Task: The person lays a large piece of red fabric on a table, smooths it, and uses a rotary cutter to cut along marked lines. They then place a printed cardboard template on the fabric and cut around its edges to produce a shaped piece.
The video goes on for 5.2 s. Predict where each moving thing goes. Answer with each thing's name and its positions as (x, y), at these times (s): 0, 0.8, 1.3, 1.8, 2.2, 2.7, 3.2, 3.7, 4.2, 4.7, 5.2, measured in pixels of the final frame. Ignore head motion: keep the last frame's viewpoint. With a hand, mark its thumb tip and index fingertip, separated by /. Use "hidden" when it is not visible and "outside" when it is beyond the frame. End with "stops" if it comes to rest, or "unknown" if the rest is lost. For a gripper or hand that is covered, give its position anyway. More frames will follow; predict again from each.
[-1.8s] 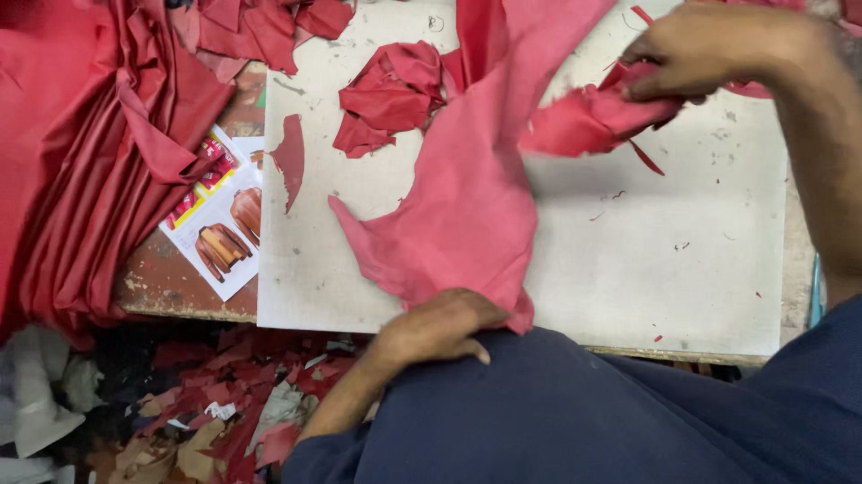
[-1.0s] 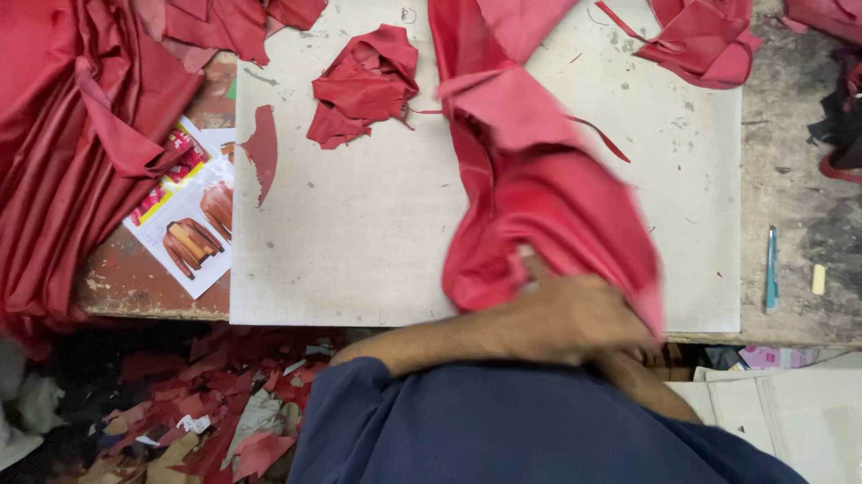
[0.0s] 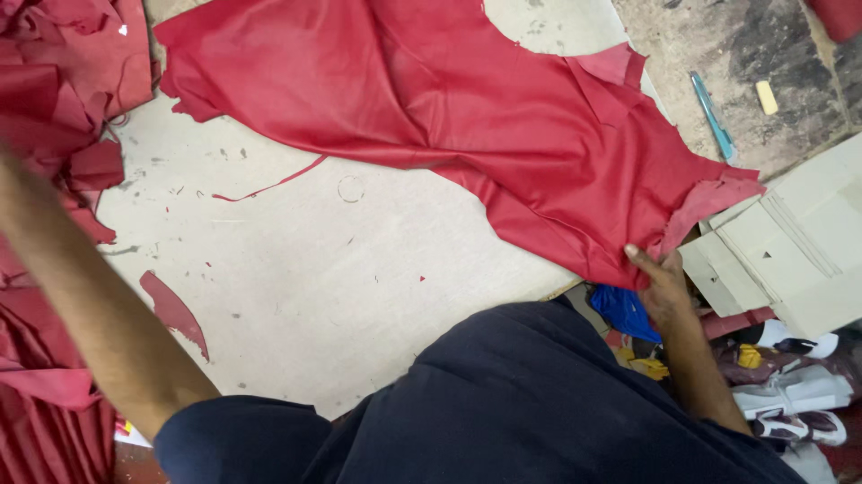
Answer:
large red leather hide: (458, 108) (563, 75) (454, 161) (307, 70) (369, 246) (387, 269) (413, 342) (400, 278) (415, 301) (436, 349) (436, 349)
left hand: (67, 90)/(36, 92) (252, 116)/(265, 86) (131, 159)/(110, 134) unknown
right hand: (626, 255)/(642, 223) (836, 125)/outside unknown

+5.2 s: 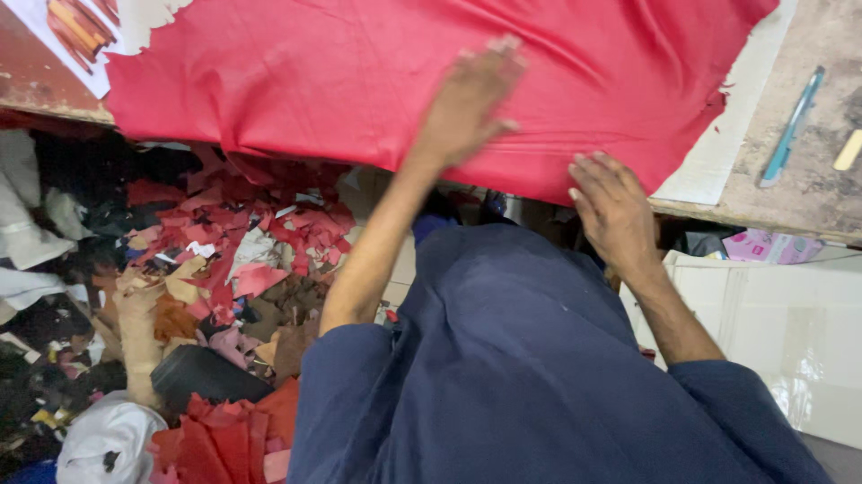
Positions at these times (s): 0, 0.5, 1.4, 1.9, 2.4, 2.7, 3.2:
large red leather hide: (418, 67) (418, 67) (447, 87) (443, 69) (441, 58) (456, 98) (456, 98)
left hand: (510, 131)/(509, 64) (230, 38)/(166, 13) (241, 21)/(174, 18) (652, 131)/(653, 51) (614, 124)/(613, 40) (368, 39)/outside (377, 67)/(315, 33)
right hand: (576, 194)/(576, 167) (494, 204)/(516, 125) outside unknown

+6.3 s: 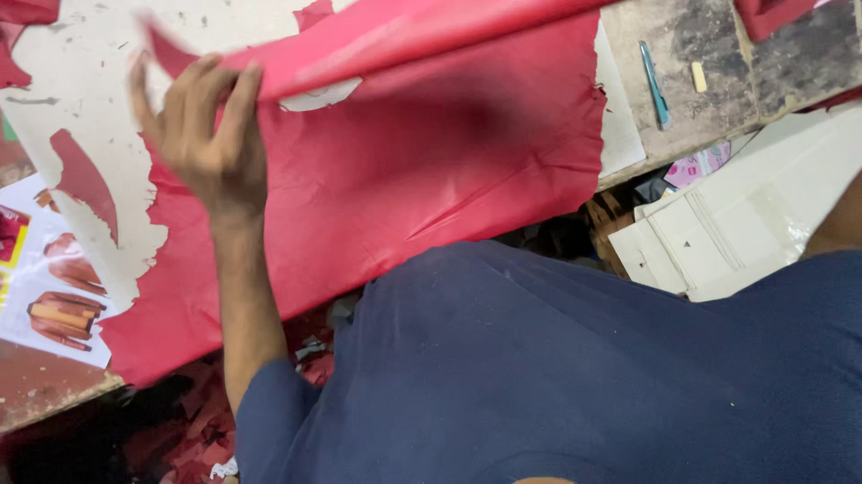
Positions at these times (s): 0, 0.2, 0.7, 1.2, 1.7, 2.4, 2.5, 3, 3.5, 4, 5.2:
red sleeve-shaped pattern piece: (391, 38) (413, 115) (378, 149) (393, 172) (408, 153) (406, 154) (403, 156) (406, 161) (403, 155) (399, 145) (388, 163)
left hand: (246, 88)/(256, 78) (243, 211)/(250, 207) (243, 280)/(243, 254) (248, 278)/(249, 241) (222, 288)/(212, 242) (180, 184)/(154, 191) (175, 186)/(154, 195) (159, 197)/(145, 209) (152, 187)/(117, 172) (275, 187)/(190, 183) (235, 204)/(157, 190)
right hand: (693, 29)/(651, 41) (616, 107)/(581, 120) (465, 172)/(474, 118) (503, 217)/(524, 168) (505, 193)/(524, 148) (485, 181)/(489, 137) (485, 175)/(491, 134) (484, 185)/(490, 144) (480, 175)/(485, 132) (479, 169)/(486, 127) (485, 195)/(505, 151)

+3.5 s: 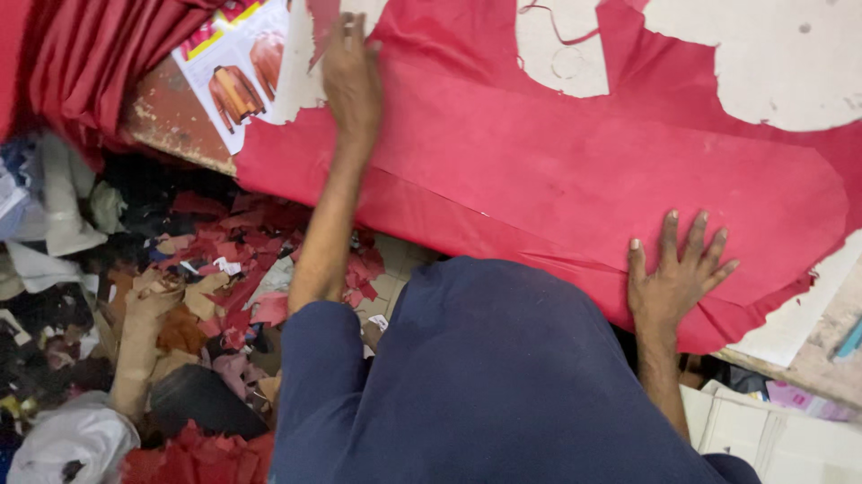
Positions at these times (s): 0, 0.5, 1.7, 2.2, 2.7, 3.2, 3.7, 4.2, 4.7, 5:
large red leather hide: (552, 161) (552, 161) (552, 161) (552, 161) (552, 161) (552, 161) (555, 179) (563, 187) (575, 184) (577, 182)
red sleeve-shaped pattern piece: (593, 181) (594, 172) (575, 175) (570, 182) (575, 165) (569, 167) (611, 186) (583, 177) (586, 171) (609, 174)
left hand: (374, 44)/(362, 13) (458, 115)/(400, 61) (418, 104)/(372, 46) (412, 102)/(369, 40) (413, 87)/(368, 23) (404, 70)/(345, 10) (677, 275)/(698, 246) (669, 179)/(677, 180) (685, 192)/(677, 207) (698, 208)/(704, 225)
right hand: (629, 243)/(670, 212) (635, 239)/(676, 210) (620, 264)/(673, 244) (595, 302)/(643, 272) (629, 258)/(679, 225) (636, 253)/(690, 224) (726, 253)/(746, 256) (736, 260)/(760, 260) (747, 265)/(768, 255) (751, 266)/(777, 256)

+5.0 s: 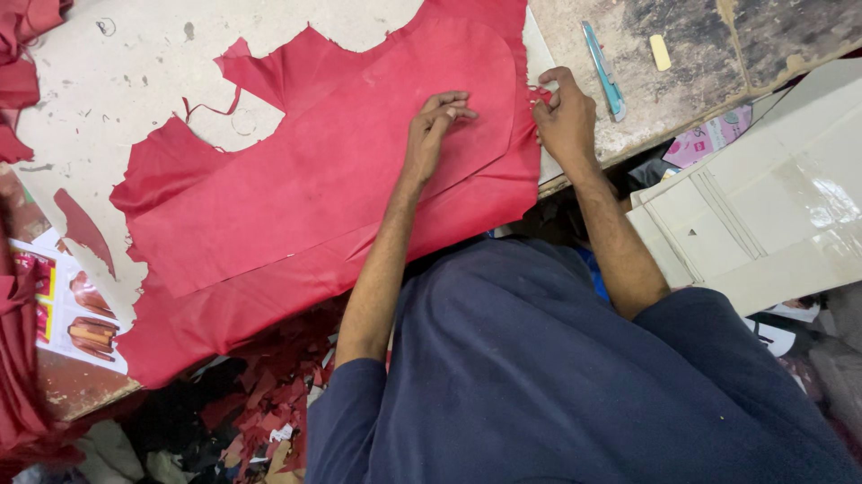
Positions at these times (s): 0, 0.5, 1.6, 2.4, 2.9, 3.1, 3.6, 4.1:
blue utility knife: (603, 71) (603, 71) (459, 152) (468, 155) (526, 97) (537, 26) (430, 3) (441, 7)
left hand: (451, 108)/(473, 112) (450, 114)/(457, 95) (230, 213)/(183, 227) (221, 226)/(180, 239) (295, 177)/(256, 163) (481, 97)/(451, 59) (511, 71)/(451, 17) (513, 89)/(450, 28)
right hand: (538, 104)/(542, 82) (561, 82)/(568, 67) (474, 142)/(471, 120) (475, 156)/(469, 131) (550, 105)/(530, 79) (557, 27)/(551, 8) (455, 5)/outside (475, 27)/(461, 13)

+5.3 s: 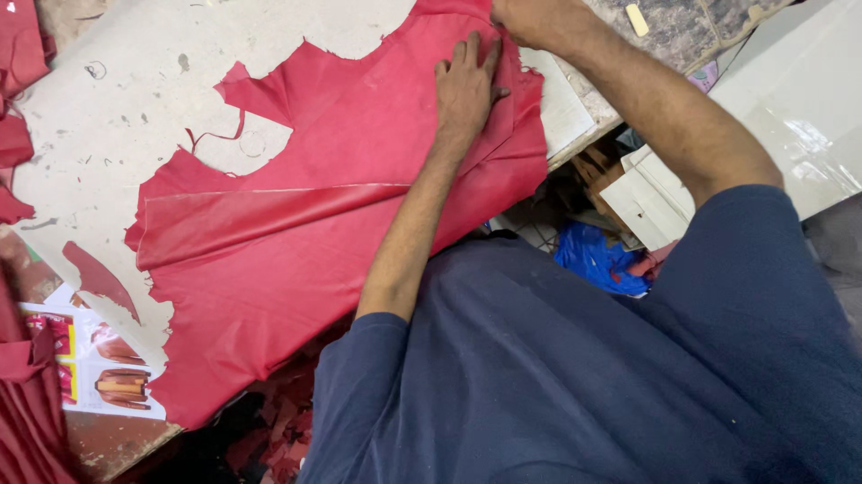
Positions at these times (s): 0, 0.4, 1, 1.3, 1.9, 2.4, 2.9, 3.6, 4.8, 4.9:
red sleeve-shaped pattern piece: (350, 155) (350, 155) (350, 155) (350, 155) (350, 155) (350, 155) (335, 160) (332, 167) (292, 213) (290, 211)
blue utility knife: hidden hidden (531, 149) (540, 148) (534, 78) outside (455, 111) (462, 98) (506, 71) (507, 71)
narrow red leather offcut: hidden hidden hidden hidden (508, 47) outside outside stops
left hand: (508, 89)/(496, 30) (517, 96)/(505, 32) (521, 96)/(509, 33) (520, 99)/(507, 36) (503, 100)/(480, 34) (496, 100)/(476, 44) (322, 198)/(292, 180) (319, 209)/(290, 192) (204, 263)/(170, 254) (197, 272)/(162, 267)

